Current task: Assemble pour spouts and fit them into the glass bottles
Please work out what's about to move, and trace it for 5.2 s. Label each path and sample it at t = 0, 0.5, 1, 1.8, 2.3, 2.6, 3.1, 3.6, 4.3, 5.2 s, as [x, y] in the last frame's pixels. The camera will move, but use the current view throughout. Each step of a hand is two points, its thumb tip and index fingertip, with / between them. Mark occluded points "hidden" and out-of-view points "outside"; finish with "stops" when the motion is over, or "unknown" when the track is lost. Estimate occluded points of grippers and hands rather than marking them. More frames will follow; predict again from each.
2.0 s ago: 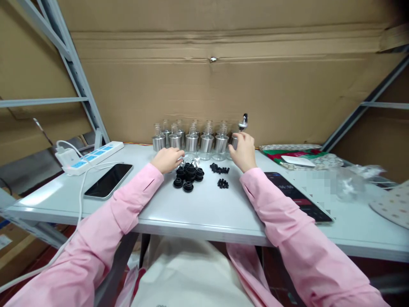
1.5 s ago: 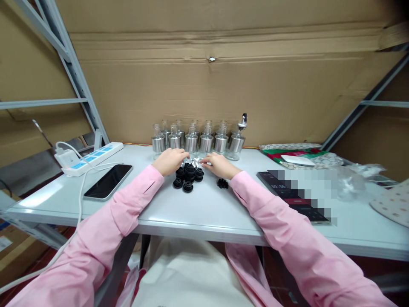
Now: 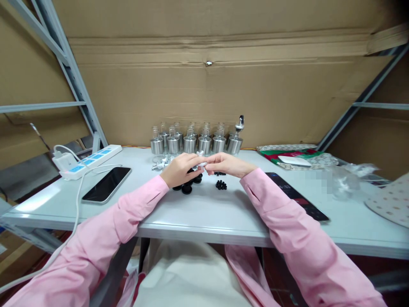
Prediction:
silver pour spout body: [202, 165] [201, 157] [201, 157] [202, 157] [203, 157] [203, 157] [204, 156] [206, 160] [209, 149] [207, 148]
tiny black plug: hidden hidden [212, 180] [207, 152] [206, 153] [207, 153] [208, 153] [210, 156] [216, 144] [216, 146]
black ribbed stopper: hidden hidden hidden hidden hidden hidden hidden hidden [187, 169] [194, 153]
left hand: [203, 170]/[206, 162] [200, 169]/[206, 164] [200, 169]/[205, 164] [200, 171]/[207, 165] [201, 172]/[209, 165] [201, 172]/[209, 165] [201, 171]/[209, 164] [203, 175]/[210, 169] [196, 171]/[194, 167] [192, 147]/[190, 153]
right hand: [204, 169]/[203, 174] [217, 178]/[215, 178] [215, 177]/[214, 178] [209, 155]/[207, 153] [208, 155]/[207, 153] [207, 154]/[207, 152] [210, 152]/[206, 152] [212, 158]/[203, 157] [216, 142]/[212, 144] [216, 145]/[210, 143]

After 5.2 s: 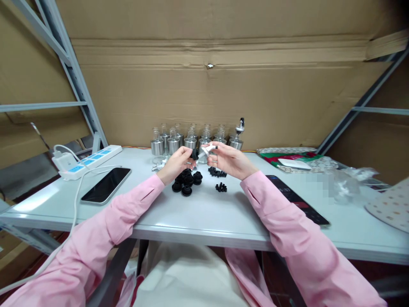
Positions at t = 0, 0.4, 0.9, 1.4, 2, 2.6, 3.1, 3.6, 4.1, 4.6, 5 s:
silver pour spout body: [207, 150] [206, 150] [205, 152] [208, 155] [206, 158] [205, 160] [209, 166] [205, 152] [202, 157] stops
black ribbed stopper: [194, 154] [194, 155] [194, 155] [197, 157] [200, 157] [200, 161] [204, 166] [198, 153] stops
left hand: [193, 149]/[190, 155] [195, 149]/[190, 155] [195, 149]/[188, 154] [198, 153]/[190, 154] [201, 159]/[191, 156] [202, 166]/[194, 162] [204, 170]/[203, 171] [198, 160]/[195, 157] [197, 159]/[195, 161] [197, 159]/[193, 166] [193, 155]/[191, 166]
right hand: [216, 147]/[210, 145] [215, 150]/[210, 145] [215, 156]/[210, 147] [213, 156]/[210, 152] [211, 159]/[208, 156] [210, 159]/[208, 156] [206, 162]/[205, 160] [208, 156]/[207, 151] [205, 156]/[203, 158] [205, 157]/[202, 158] [207, 152]/[205, 158]

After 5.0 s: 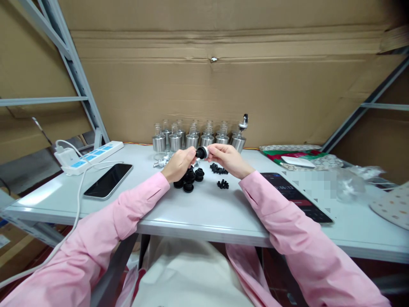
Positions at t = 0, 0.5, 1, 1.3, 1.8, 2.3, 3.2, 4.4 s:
black ribbed stopper: [201, 153] [207, 158] [205, 162] [200, 157] [201, 157] [199, 162] [198, 164] [200, 154]
left hand: [195, 151]/[193, 163] [203, 165]/[200, 157] [202, 167]/[200, 160] [198, 161]/[195, 156] [200, 161]/[197, 155] [199, 165]/[201, 155] [198, 168]/[203, 156] [197, 161]/[197, 151]
right hand: [209, 149]/[208, 154] [207, 153]/[206, 158] [205, 154]/[204, 161] [205, 152]/[203, 154] [204, 163]/[203, 155] [204, 166]/[202, 159] [204, 168]/[205, 161] [202, 158]/[202, 150]

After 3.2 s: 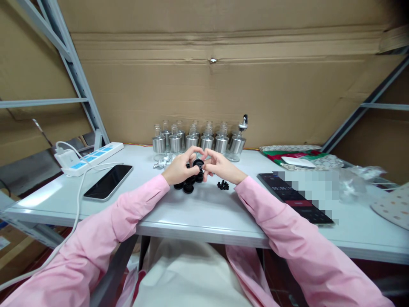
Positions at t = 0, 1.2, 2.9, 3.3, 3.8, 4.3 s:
silver pour spout body: hidden [199, 151] [198, 156] [196, 158] [194, 164] [195, 162]
black ribbed stopper: [198, 165] [199, 155] [193, 162] [191, 162] hidden hidden
black spout flip cap: hidden hidden hidden [216, 166] [204, 166] [202, 157]
left hand: [197, 169]/[202, 157] [197, 162]/[196, 152] [192, 165]/[200, 161] [190, 163]/[196, 162] [202, 168]/[199, 165] [201, 166]/[198, 163]
right hand: [203, 169]/[204, 162] [202, 159]/[202, 151] [218, 167]/[216, 169] [219, 165]/[216, 167] [210, 163]/[208, 164] [204, 157]/[206, 154]

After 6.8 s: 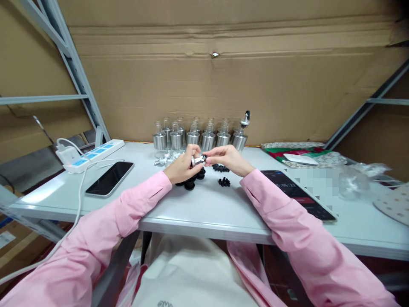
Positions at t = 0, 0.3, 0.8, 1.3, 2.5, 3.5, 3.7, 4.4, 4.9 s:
silver pour spout body: [198, 159] [197, 162] [198, 160] [209, 149] hidden [223, 130] [215, 140] [212, 150] [200, 123]
black ribbed stopper: hidden hidden hidden hidden hidden [220, 139] [212, 147] [210, 158] [200, 134]
black spout flip cap: [203, 159] [201, 164] [203, 160] [215, 146] [247, 124] [231, 120] [221, 130] [219, 141] [200, 110]
glass bottle with steel sleeve: [223, 139] [223, 139] [223, 139] [223, 139] [225, 133] [208, 173] [206, 174] [203, 179] hidden
left hand: [202, 165]/[199, 155] [207, 175]/[199, 156] [207, 174]/[202, 156] [201, 163]/[203, 149] [203, 156]/[194, 137] [219, 190]/[213, 165] [219, 191]/[214, 165] [220, 190]/[215, 161] [217, 165]/[202, 144]
right hand: [205, 162]/[202, 156] [206, 166]/[201, 159] [205, 163]/[205, 157] [218, 141]/[218, 142] [233, 123]/[239, 120] [244, 86]/[231, 122] [230, 100]/[220, 131] [227, 116]/[218, 143] [204, 149]/[211, 123]

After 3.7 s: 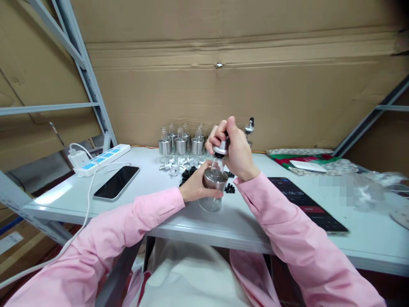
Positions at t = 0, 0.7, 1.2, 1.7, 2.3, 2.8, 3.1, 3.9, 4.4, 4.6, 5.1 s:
silver pour spout body: [221, 148] [218, 159] [207, 132] [210, 131] [234, 129] [230, 127] stops
black ribbed stopper: [219, 156] [217, 167] [207, 143] [226, 137] [233, 135] [229, 133] stops
black spout flip cap: [227, 139] [225, 150] [207, 120] [208, 121] [235, 122] [231, 121] stops
glass bottle with steel sleeve: [213, 181] [211, 187] hidden [216, 150] [231, 151] [227, 147] stops
silver pour spout body: hidden hidden hidden hidden hidden [202, 166] [202, 166] [200, 166] [207, 159] [211, 156] [210, 162]
left hand: [224, 197]/[219, 171] [226, 197]/[220, 167] [223, 172]/[207, 150] [211, 163]/[204, 142] [203, 166]/[202, 154] [195, 160]/[199, 156] [193, 162]/[199, 164] [180, 168]/[192, 168] [188, 163]/[197, 163] [197, 163]/[205, 157] [208, 173]/[214, 164]
right hand: [235, 111]/[225, 138] [232, 125]/[223, 150] [210, 156]/[216, 130] [207, 157]/[215, 133] [225, 158]/[237, 142] [231, 155]/[228, 154] [219, 158]/[217, 159] [203, 167]/[200, 171] [211, 162]/[209, 159] [211, 160]/[213, 152] [209, 159]/[212, 161]

